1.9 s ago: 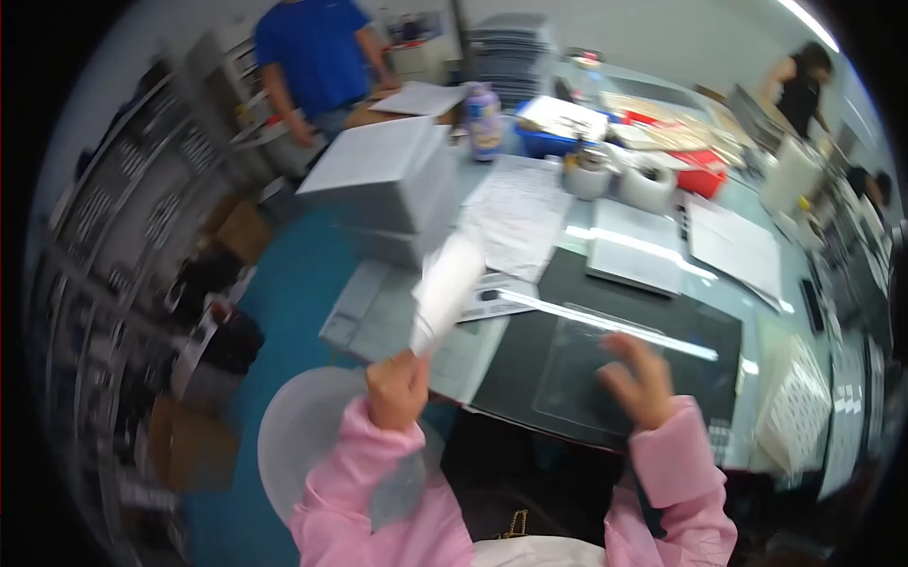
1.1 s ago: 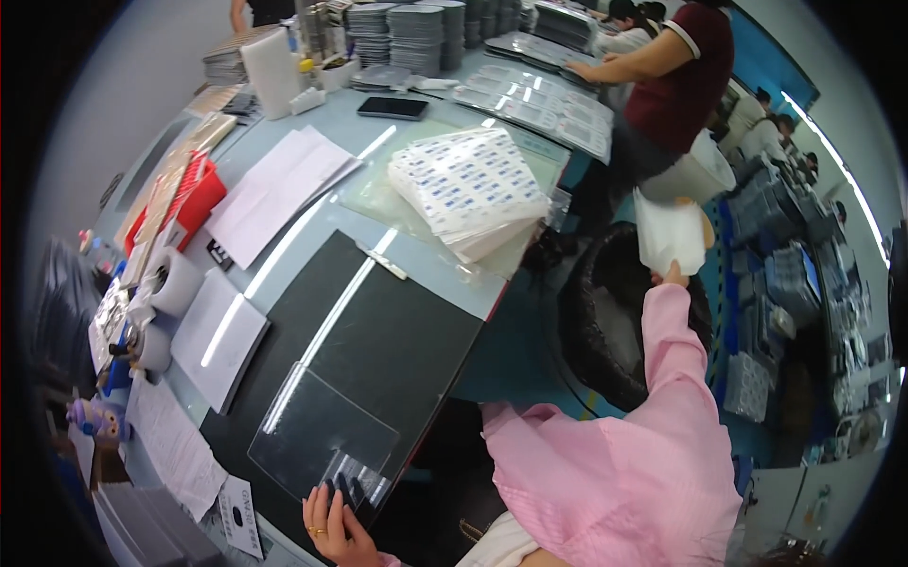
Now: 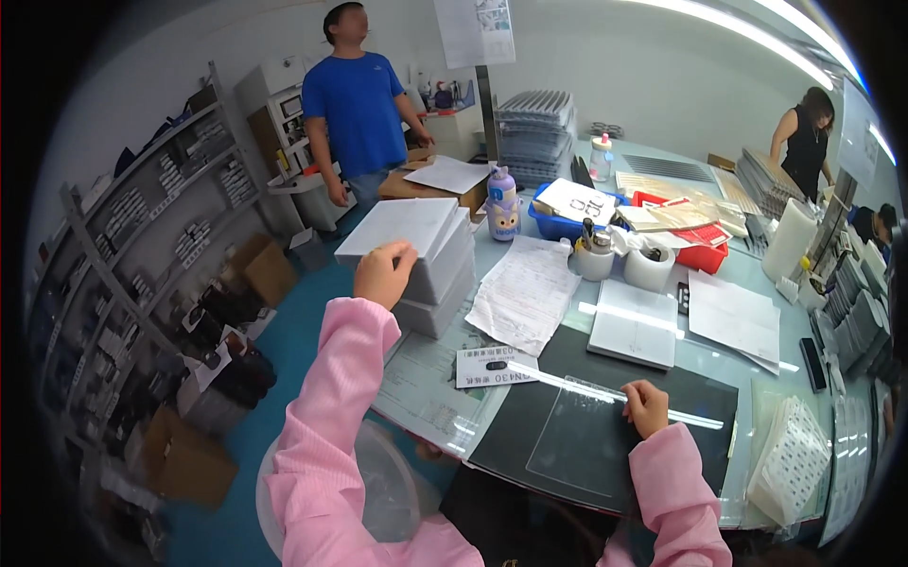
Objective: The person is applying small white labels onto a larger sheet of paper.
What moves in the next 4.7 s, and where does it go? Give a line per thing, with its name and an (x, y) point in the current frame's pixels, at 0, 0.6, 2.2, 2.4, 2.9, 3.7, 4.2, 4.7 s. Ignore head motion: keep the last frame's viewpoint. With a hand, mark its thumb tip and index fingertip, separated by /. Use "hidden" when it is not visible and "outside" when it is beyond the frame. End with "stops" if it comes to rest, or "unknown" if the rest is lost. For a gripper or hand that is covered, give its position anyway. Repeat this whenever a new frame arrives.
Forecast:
white panel with printed crosshair: (397, 227) (406, 220) (483, 256) (569, 337) (606, 422) (598, 428) stops
left hand: (406, 245)/(404, 240) (418, 250)/(410, 252) (458, 296)/(483, 285) (551, 395)/(581, 387) (551, 422)/(553, 396) (546, 429)/(551, 405) (539, 420)/(548, 402) (539, 422)/(548, 402)
right hand: (627, 388)/(624, 394) (621, 398)/(623, 397) (629, 398)/(625, 399) (650, 380)/(625, 379) (657, 384)/(644, 382) (651, 387)/(635, 390) (648, 385)/(634, 394) (657, 381)/(640, 391)

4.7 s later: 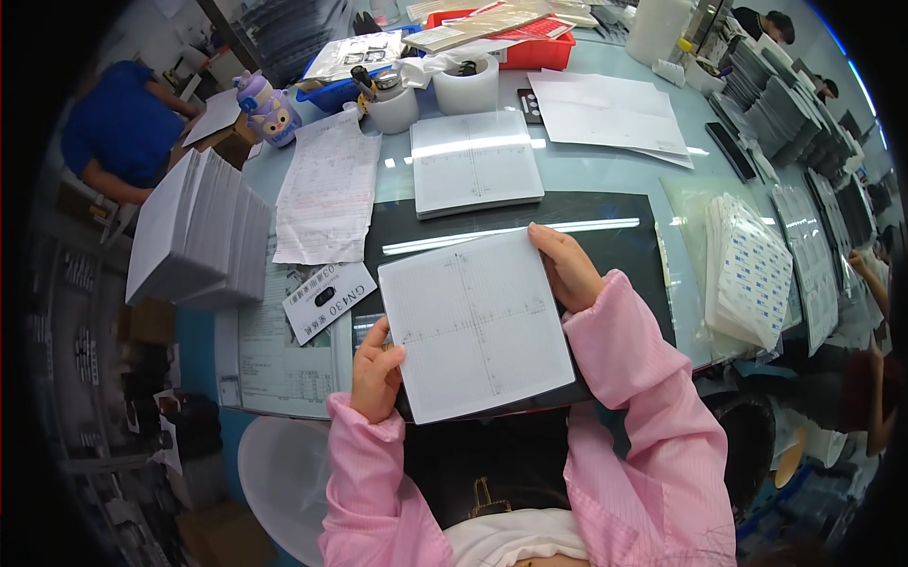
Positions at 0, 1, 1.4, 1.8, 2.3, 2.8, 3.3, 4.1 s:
white panel with printed crosshair: (475, 326) (475, 365) (478, 364) (483, 363) (485, 364) (487, 363) (486, 359) (473, 366)
clear protective film: hidden hidden hidden hidden hidden hidden (498, 296) (467, 318)
left hand: (401, 347)/(404, 311) (442, 406)/(455, 407) (444, 397)/(455, 398) (445, 394)/(460, 396) (448, 395)/(460, 396) (429, 392)/(460, 390) (497, 423)/(524, 372) (474, 352)/(474, 332)
right hand: (530, 224)/(515, 244) (516, 248)/(511, 265) (514, 266)/(519, 269) (521, 263)/(529, 262) (520, 267)/(527, 265) (517, 278)/(538, 270) (499, 325)/(503, 315) (456, 391)/(464, 380)

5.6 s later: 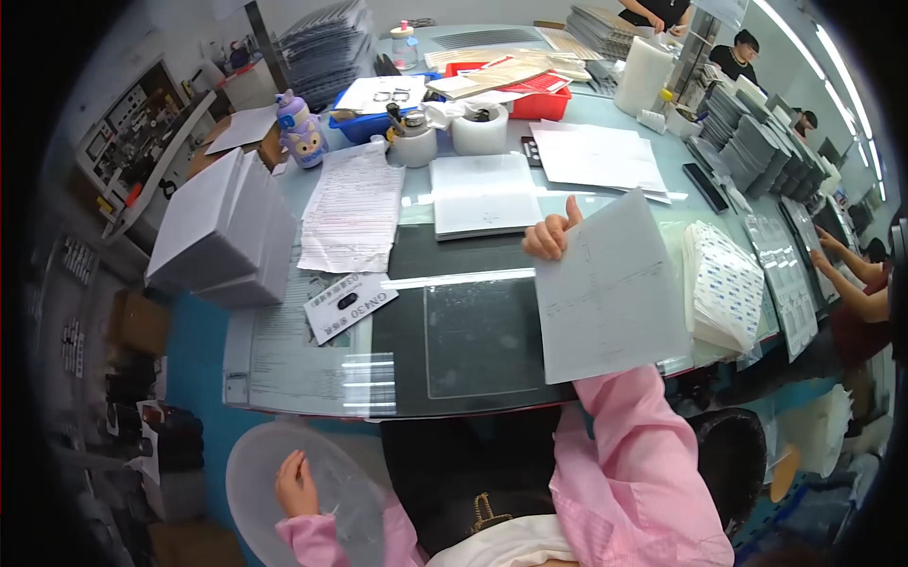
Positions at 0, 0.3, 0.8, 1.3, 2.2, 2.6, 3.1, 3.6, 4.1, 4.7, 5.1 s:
white panel with printed crosshair: (607, 293) (608, 303) (611, 301) (482, 330) (484, 332) (485, 339) (482, 326) stops
3M-printed adhesive sheet: (726, 283) (726, 283) (726, 283) (726, 283) (726, 283) (726, 283) (717, 281) (704, 243) (730, 279) (663, 315) (476, 429)
left hand: (304, 477)/(298, 468) (494, 419)/(503, 395) (552, 381)/(560, 390) (549, 435)/(556, 426) (524, 437)/(521, 392) (512, 436)/(516, 394) (512, 441)/(516, 394) (508, 425)/(503, 385) (501, 423)/(496, 396) (478, 388)/(475, 351) (486, 370)/(464, 318)
right hand: (566, 192)/(554, 243) (588, 203)/(578, 249) (592, 204)/(578, 251) (493, 244)/(511, 271) (481, 264)/(497, 273) (513, 270)/(519, 257) (750, 282)/(766, 293) (758, 235)/(748, 235) (770, 284)/(772, 295) (728, 281)/(722, 263) (505, 365)/(495, 365)

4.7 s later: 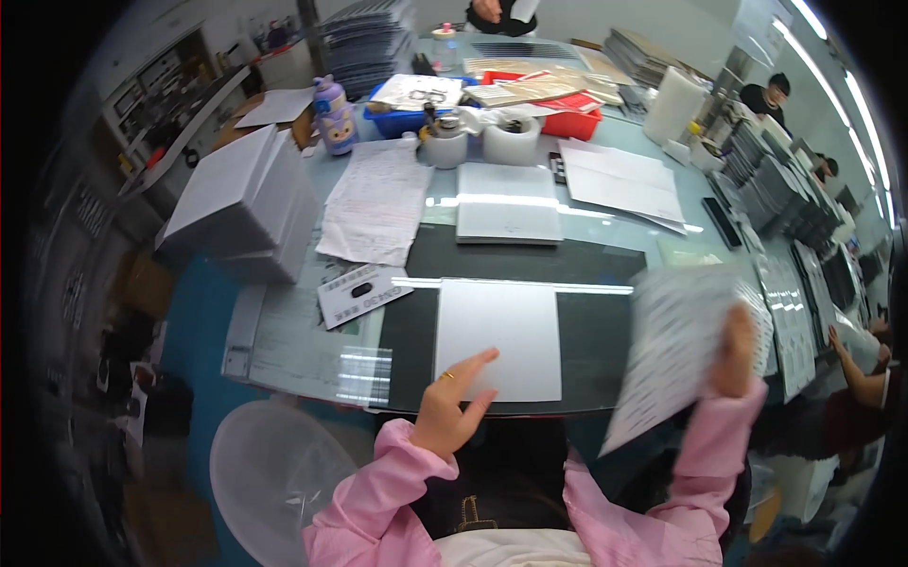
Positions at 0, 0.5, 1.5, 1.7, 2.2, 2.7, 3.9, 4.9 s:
3M-printed adhesive sheet: (672, 347) (485, 430) (475, 433) (472, 435) (478, 442) (485, 438) (574, 345) (583, 286)
white GN430 card: (363, 292) (363, 292) (363, 292) (363, 292) (363, 292) (363, 292) (363, 292) (376, 325)
left hand: (490, 391)/(494, 354) (504, 373)/(491, 321) (488, 382)/(479, 345) (472, 373)/(462, 348) (475, 375)/(483, 387) (483, 374)/(502, 385) (239, 300)/(232, 295) (421, 366)/(409, 326)
right hand: (738, 323)/(735, 305) (521, 372)/(511, 370) (515, 374)/(510, 368) (510, 383)/(505, 378) (507, 395)/(502, 384) (512, 395)/(501, 382) (670, 291)/(668, 293) (665, 301)/(695, 270)

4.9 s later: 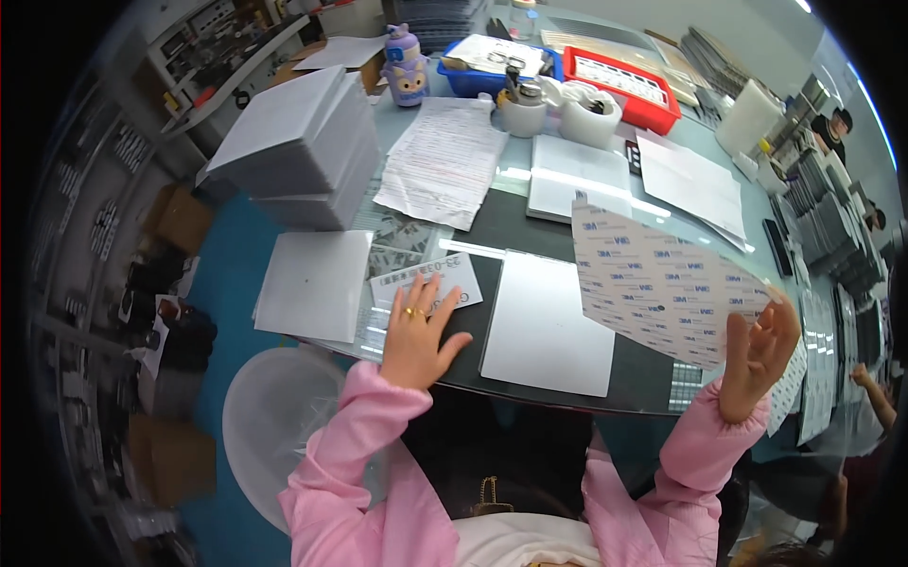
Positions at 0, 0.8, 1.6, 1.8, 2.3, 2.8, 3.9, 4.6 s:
3M-printed adhesive sheet: (664, 288) (564, 313) (564, 323) stops
left hand: (467, 339)/(461, 295) (513, 359)/(490, 320) unknown
right hand: (734, 319)/(769, 294) (618, 320)/(642, 270) (616, 330)/(635, 286) stops

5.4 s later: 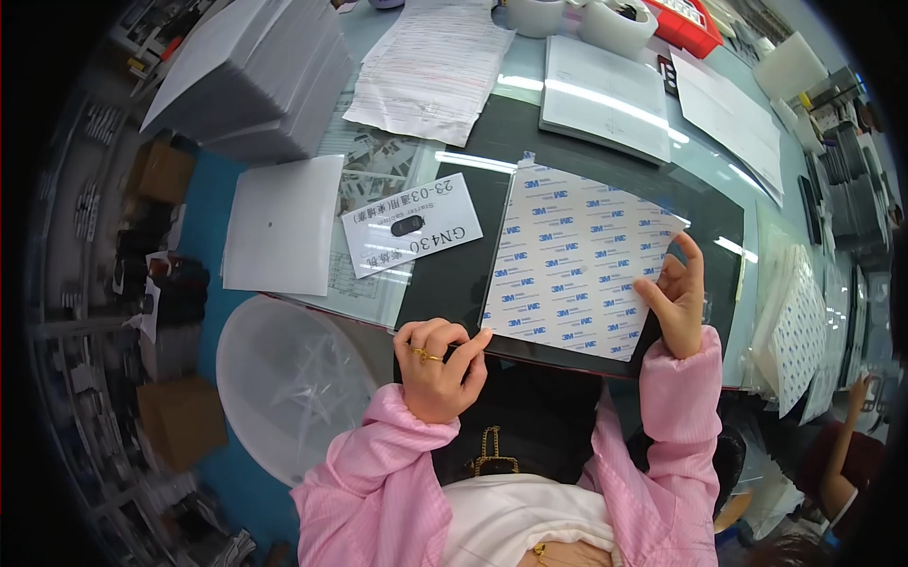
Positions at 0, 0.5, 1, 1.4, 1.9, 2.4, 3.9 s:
white GN430 card: (410, 225) (410, 225) (410, 225) (410, 225) (410, 225) (410, 225) (563, 307)
left hand: (473, 352)/(487, 335) (479, 360)/(491, 339) (515, 370)/(527, 345) (548, 378)/(563, 353) (570, 381)/(588, 356) (515, 304)/(508, 247) (577, 322)/(595, 302)
right hand: (638, 282)/(668, 230) (635, 284)/(666, 232) (633, 284)/(664, 232) (629, 285)/(661, 234) (627, 288)/(659, 237) (634, 289)/(665, 237) (659, 260)/(663, 232)

